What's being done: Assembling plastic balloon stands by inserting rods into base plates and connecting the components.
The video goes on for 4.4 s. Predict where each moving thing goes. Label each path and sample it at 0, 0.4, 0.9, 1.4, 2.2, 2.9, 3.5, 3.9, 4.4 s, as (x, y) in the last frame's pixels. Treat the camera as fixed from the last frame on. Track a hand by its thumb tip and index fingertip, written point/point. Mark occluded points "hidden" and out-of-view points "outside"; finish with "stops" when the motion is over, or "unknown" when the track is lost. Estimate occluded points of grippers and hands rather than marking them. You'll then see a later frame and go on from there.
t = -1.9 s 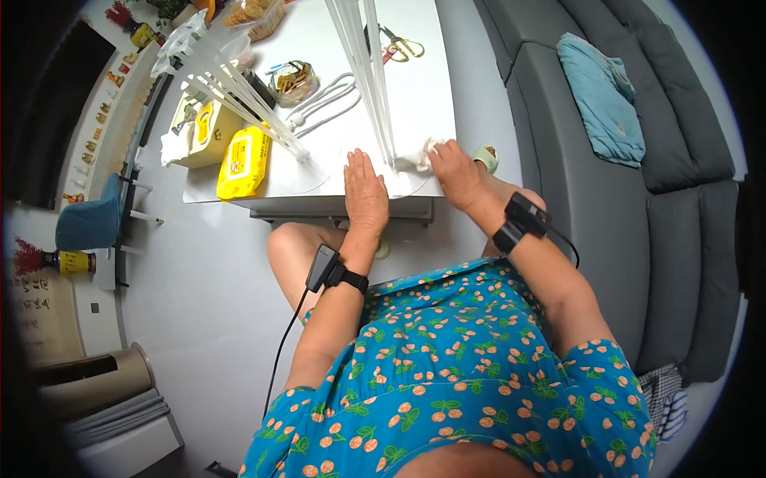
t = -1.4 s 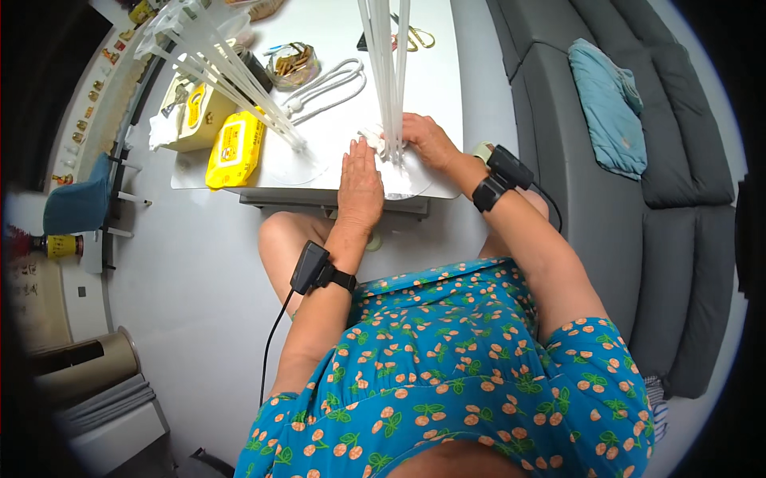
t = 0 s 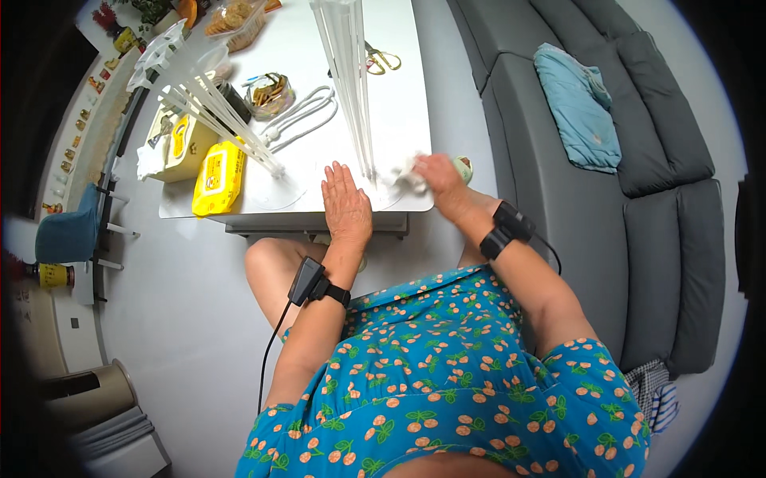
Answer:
crumpled white wipe: (405, 177) (411, 123) (402, 212) (359, 228) (355, 206) hidden hidden hidden (364, 241)
left hand: (358, 191)/(344, 165) (366, 187)/(353, 161) (358, 187)/(340, 164) (334, 196)/(330, 176) (354, 214)/(339, 186) (328, 141)/(324, 122) (358, 215)/(354, 185) (367, 243)/(381, 219) (347, 222)/(357, 209)
right hand: (425, 177)/(414, 168) (433, 125)/(422, 116) (422, 201)/(406, 193) (382, 229)/(365, 219) (360, 199)/(368, 160) unknown

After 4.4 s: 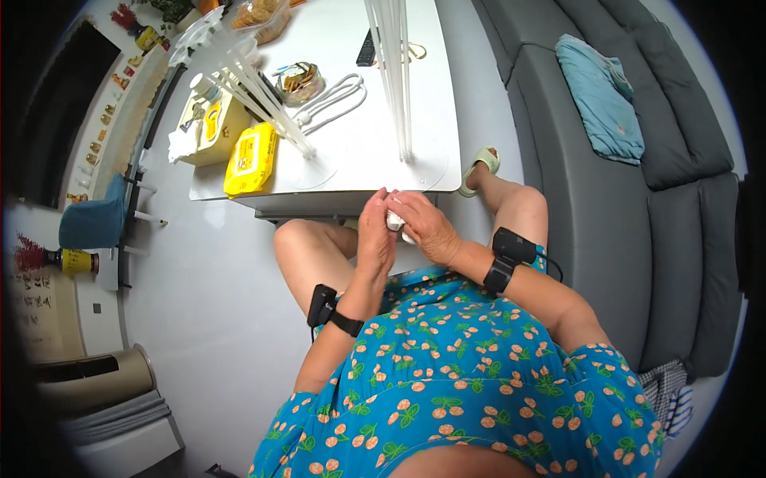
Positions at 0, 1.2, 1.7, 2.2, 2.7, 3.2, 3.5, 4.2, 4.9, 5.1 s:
clear plastic balloon stand: (396, 79) (401, 73) (406, 69) (331, 64) (283, 141) (286, 136) (309, 156) (306, 110) (261, 140) (258, 135)
crumpled white wipe: (396, 220) (440, 170) (471, 179) (509, 192) (485, 175) (490, 138) (468, 149) (477, 198) (421, 153) (472, 99)
left hand: (379, 200)/(389, 188) (432, 139)/(405, 111) (459, 133)/(450, 125) (460, 124)/(453, 124) (482, 119)/(473, 141) (473, 151)/(467, 168) (472, 157)/(467, 174) (422, 156)/(421, 168) (388, 161)/(387, 172) (389, 145)/(387, 156)
right hand: (403, 222)/(392, 200) (396, 175)/(390, 167) (457, 192)/(449, 179) (514, 194)/(507, 174) (499, 175)/(482, 152) (516, 120)/(491, 110) (478, 149)/(467, 147) (481, 178)/(462, 177) (423, 161)/(413, 137) (476, 105)/(469, 91)

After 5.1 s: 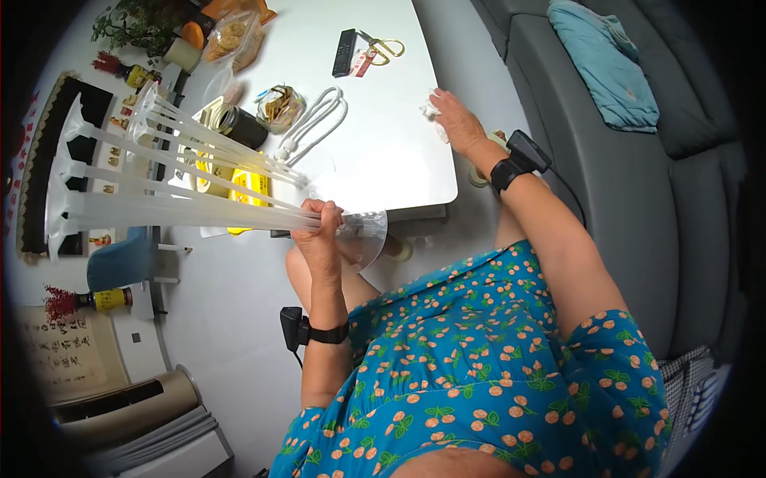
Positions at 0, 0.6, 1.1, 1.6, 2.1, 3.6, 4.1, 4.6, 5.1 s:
clear plastic balloon stand: (227, 209) (245, 138) (311, 69) (349, 82) stops
clear plastic balloon stand: (230, 149) (230, 149) (230, 149) (230, 149) (230, 149) (195, 271) (200, 345) (207, 351) (222, 353)
crumpled white wipe: (433, 114) (414, 81) (449, 146) (455, 178) (347, 255) (368, 215) (313, 302) (262, 316) (222, 335)
left hand: (333, 202)/(332, 214) (347, 154)/(345, 166) (370, 121)/(367, 129) (333, 184)/(318, 168) (341, 237)/(354, 223) (248, 236)/(253, 240) (219, 301)/(231, 309) (228, 309)/(238, 315) (255, 305)/(259, 311)
right hand: (438, 119)/(428, 106) (416, 92)/(411, 78) (449, 151)/(453, 153) (462, 179)/(453, 171) (352, 252)/(335, 236) (376, 225)/(366, 202) (319, 308)/(303, 266) (286, 329)/(246, 316) (250, 341)/(208, 327)

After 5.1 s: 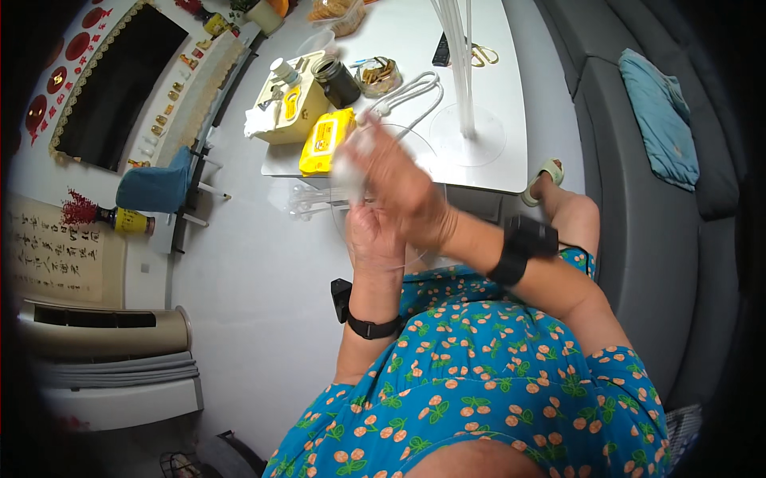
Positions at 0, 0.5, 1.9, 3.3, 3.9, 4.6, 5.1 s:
clear plastic balloon stand: (461, 63) (461, 63) (461, 63) (461, 63) (457, 34) (464, 45) (465, 53)
clear plastic balloon stand: (328, 200) (318, 206) (340, 81) (351, 74) (348, 67) (341, 83) (331, 98)
crumpled white wipe: (349, 171) (360, 262) (496, 216) (489, 78) (482, 81) (473, 85) (473, 85)
left hand: (363, 181)/(367, 186) (331, 177)/(340, 185) (390, 105)/(391, 114) (393, 106)/(381, 98) (389, 83)/(369, 74) (378, 90)/(382, 101) (370, 100)/(374, 112)
right hand: (370, 189)/(345, 155) (382, 261)/(357, 244) (500, 212)/(491, 202) (489, 66)/(487, 63) (443, 69)/(456, 40) (432, 66)/(442, 75) (428, 75)/(439, 83)

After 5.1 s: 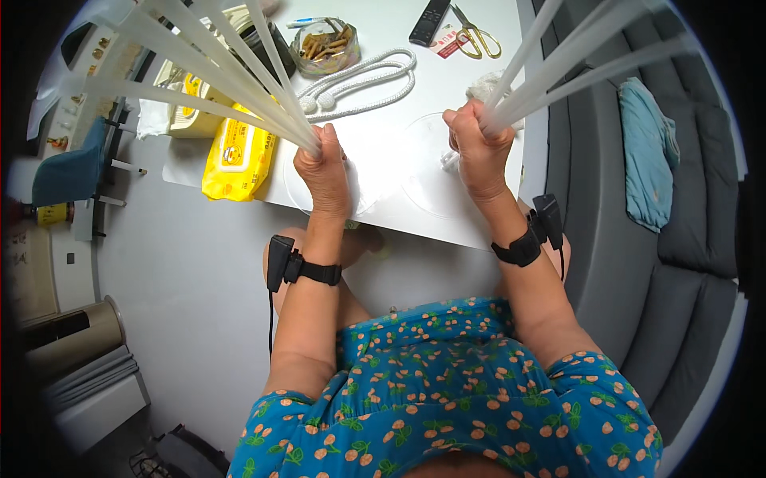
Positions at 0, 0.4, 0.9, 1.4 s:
clear plastic balloon stand: (515, 102) (494, 83) (560, 160) (531, 301)
clear plastic balloon stand: (266, 102) (286, 88) (316, 112) (316, 112)
left hand: (332, 128)/(336, 150) (332, 122)/(333, 139) (350, 229)/(350, 217) (367, 262)/(419, 234)
right hand: (445, 118)/(460, 136) (438, 106)/(452, 127) (492, 167)/(504, 196) (477, 294)/(473, 304)

